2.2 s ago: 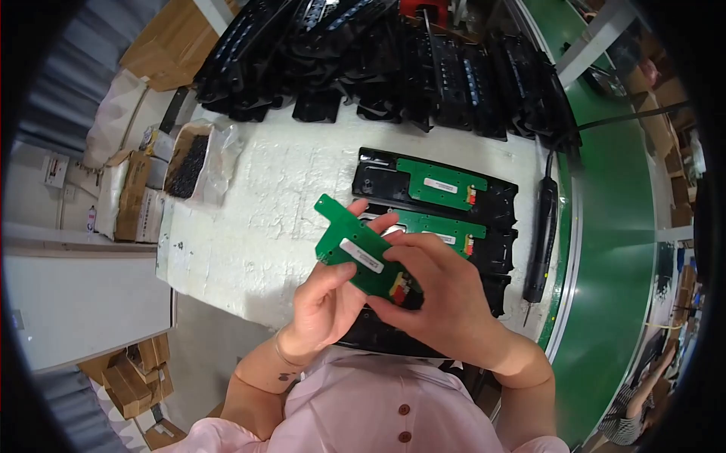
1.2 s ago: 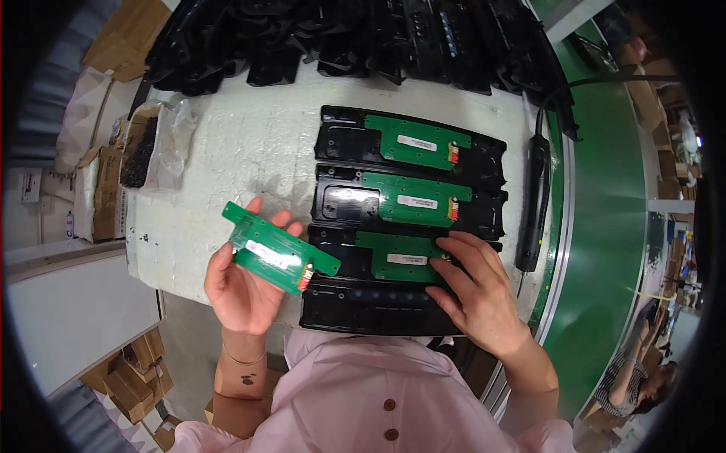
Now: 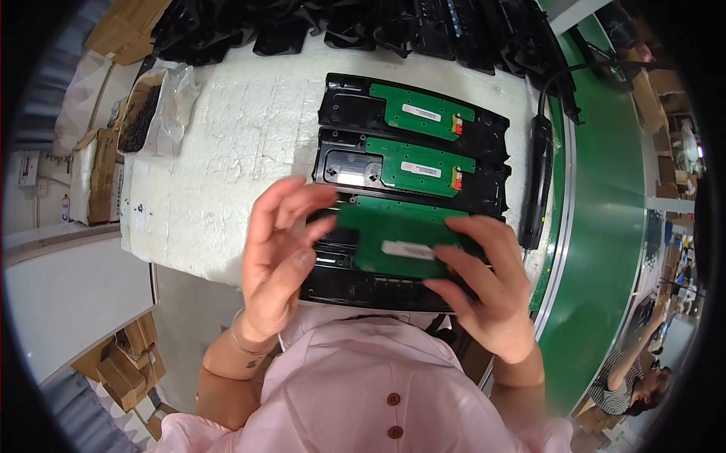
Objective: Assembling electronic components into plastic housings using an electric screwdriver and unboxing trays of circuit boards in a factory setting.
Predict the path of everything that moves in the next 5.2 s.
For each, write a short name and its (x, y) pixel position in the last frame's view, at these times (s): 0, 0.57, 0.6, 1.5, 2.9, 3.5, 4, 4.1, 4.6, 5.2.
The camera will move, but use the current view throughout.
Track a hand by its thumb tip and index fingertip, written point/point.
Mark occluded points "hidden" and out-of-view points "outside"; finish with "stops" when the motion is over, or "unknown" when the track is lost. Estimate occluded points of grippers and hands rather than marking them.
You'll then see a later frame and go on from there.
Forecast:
green circuit board: (406, 240) (397, 282) stops
black electric screwdriver: (537, 181) (537, 181) (537, 181) (537, 181) (563, 200) hidden (664, 309) (660, 314) (638, 292) (506, 42)
handful of small black screws: hidden hidden hidden hidden (148, 120) (384, 237) (386, 241) (386, 241) (390, 231) (400, 204)
left hand: (306, 251)/(293, 175) (362, 298)/(352, 280) (362, 297)/(353, 279) (152, 103)/(151, 100) (144, 89)/(155, 76) (398, 194)/(416, 195) (401, 199)/(422, 201) (401, 198)/(423, 200) (404, 195)/(417, 203) (412, 163)/(441, 177)
right hand: (442, 289)/(451, 255) (430, 312)/(434, 287) (430, 311)/(434, 286) (527, 246)/(531, 227) (553, 196)/(554, 174) unknown

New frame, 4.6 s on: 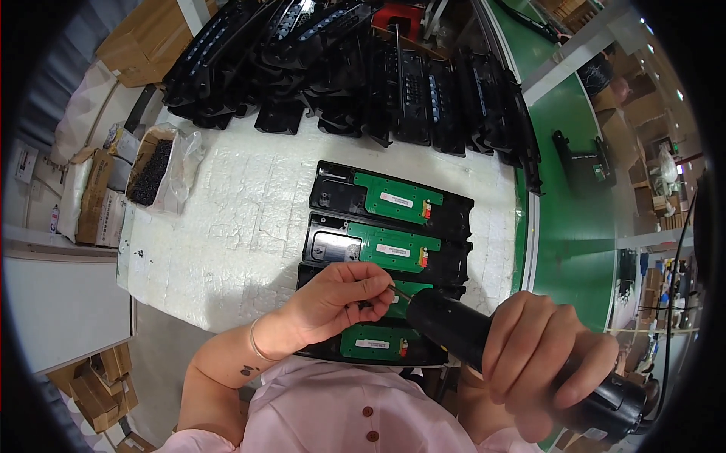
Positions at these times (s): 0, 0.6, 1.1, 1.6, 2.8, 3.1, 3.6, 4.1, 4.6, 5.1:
black electric screwdriver: (528, 360) (461, 156) (443, 159) (495, 224) (453, 129) (445, 123) (449, 196) (469, 119) (448, 109) (481, 158)
handful of small black screws: (365, 304) (374, 282) (363, 273) (351, 263) (357, 277) (353, 271) (347, 260) (356, 257) hidden hidden
left hand: (377, 276)/(388, 281) (385, 250)/(408, 261) (382, 253)/(393, 255) (353, 229)/(365, 234) (373, 247)/(384, 255) (361, 239)/(375, 235) (349, 228)/(362, 229) (360, 229)/(389, 231) (363, 241)/(381, 251) (355, 229)/(370, 224)
right hand: (544, 440)/(567, 393) (433, 161)/(443, 129) (390, 176)/(403, 150) (549, 303)/(593, 245) (430, 130)/(439, 114) (416, 131)/(427, 112) (519, 285)/(567, 216) (455, 118)/(462, 96) (430, 109)/(437, 97) (525, 166)/(540, 125)

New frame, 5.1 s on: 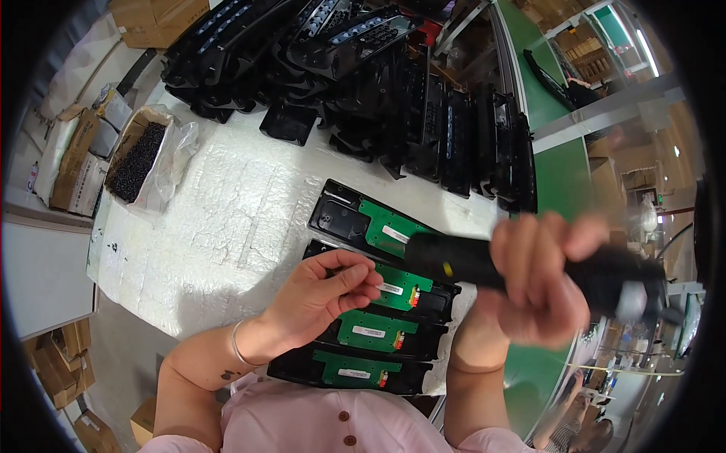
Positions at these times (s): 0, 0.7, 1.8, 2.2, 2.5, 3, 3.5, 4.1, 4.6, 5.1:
black electric screwdriver: (533, 272) (507, 297) (481, 210) (512, 336) (513, 334) (497, 244) (488, 246) (506, 345) (505, 334) (516, 224)
handful of small black screws: hidden (359, 295) hidden hidden (353, 301) (358, 306) hidden hidden (356, 310) (358, 311)
left hand: (356, 266)/(370, 262) (358, 265)/(390, 269) (353, 270)/(366, 264) (349, 268)/(365, 266) (352, 268)/(383, 268) (361, 278)/(380, 287) (365, 286)/(378, 282) (357, 277)/(370, 283) (365, 276)/(387, 289) (363, 284)/(379, 297)
right hand: (558, 274)/(575, 232) (514, 315)/(545, 269) (478, 212)/(497, 174) (542, 418)/(575, 346) (533, 384)/(569, 326) (480, 237)/(493, 209) (456, 238)/(475, 219) (528, 416)/(570, 359) (530, 377)/(557, 329) (506, 211)/(515, 191)

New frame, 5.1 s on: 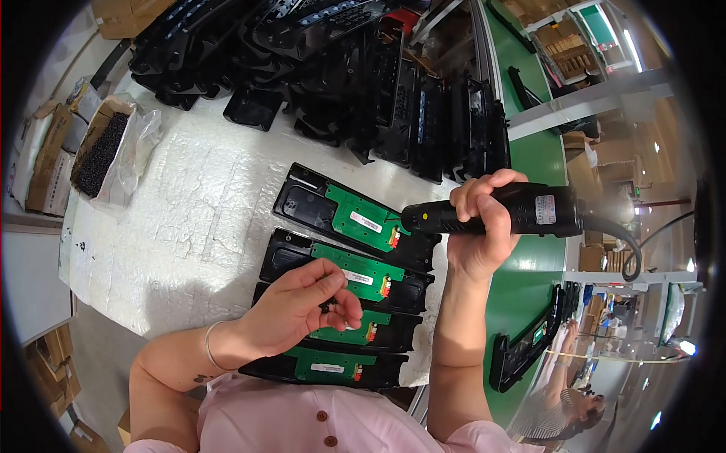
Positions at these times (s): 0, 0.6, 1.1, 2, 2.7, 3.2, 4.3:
black electric screwdriver: (496, 212) (486, 205) (506, 361) (495, 195) (485, 182) (505, 352) (495, 243)
left hand: (333, 275)/(351, 289) (336, 290)/(345, 285) (331, 280)/(344, 281) (340, 288)/(366, 287) (334, 283)/(347, 283) (327, 275)/(342, 284) (342, 292)/(362, 297)
right hand: (486, 197)/(496, 177) (467, 194)/(480, 177) (562, 417)/(560, 381) (483, 177)/(493, 159) (465, 170)/(479, 157) (523, 409)/(568, 363) (488, 231)/(499, 208)

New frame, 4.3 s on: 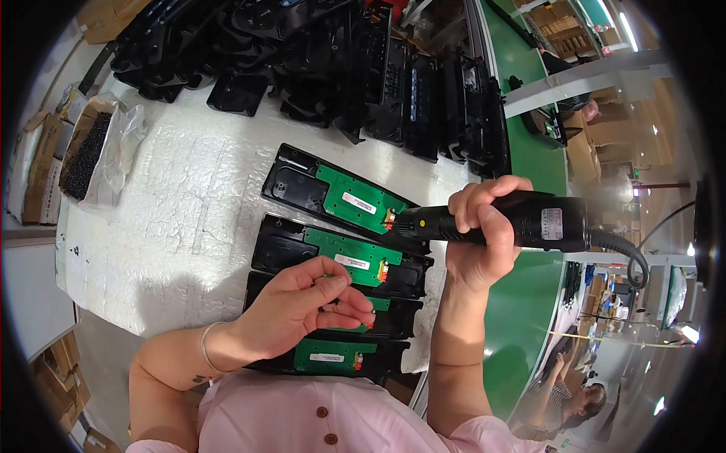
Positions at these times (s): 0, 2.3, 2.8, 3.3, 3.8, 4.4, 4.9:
black electric screwdriver: (496, 221) (503, 194) (508, 369) (497, 334) (460, 266) (449, 266) (499, 365)
left hand: (336, 278)/(358, 283) (342, 302)/(357, 297) (326, 275)/(338, 283) (341, 284)/(369, 299) (358, 309)/(368, 318) (358, 307)/(365, 312) (327, 282)/(339, 289)
right hand: (488, 209)/(498, 184) (489, 179)/(501, 170) (543, 446)/(579, 402) (510, 378)/(551, 330) (433, 264)/(464, 233) (398, 263)/(430, 238) (532, 422)/(575, 376)

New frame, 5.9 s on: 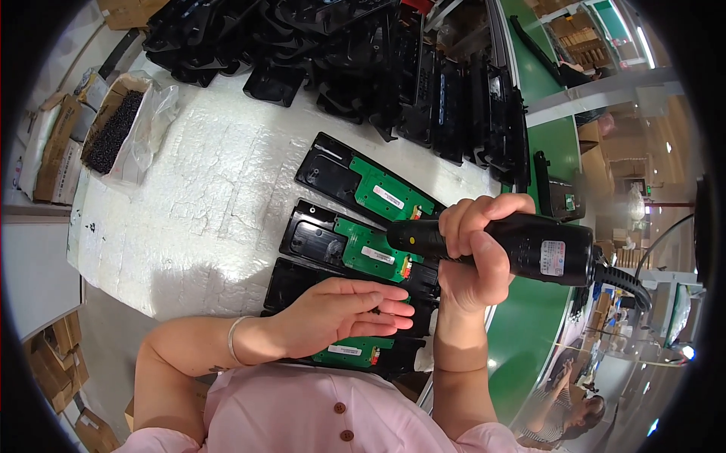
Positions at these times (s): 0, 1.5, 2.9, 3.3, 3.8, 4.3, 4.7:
black electric screwdriver: (495, 243) (524, 380) (442, 211) (512, 331) (506, 393) (479, 293) (469, 288)
handful of small black screws: (375, 309) hidden hidden hidden hidden (342, 344) (324, 328)
left hand: (382, 295)/(406, 296) (363, 271)/(377, 281) (342, 308)/(357, 310) (322, 279)/(332, 287) (337, 290)/(343, 303) (348, 319)/(375, 323) (353, 331)/(364, 330)
right hand: (475, 232)/(500, 209) (530, 429)/(575, 392) (372, 202)/(392, 176) (520, 363)/(558, 310) outside/(560, 403) (450, 288)/(479, 259) (422, 281)/(454, 250)

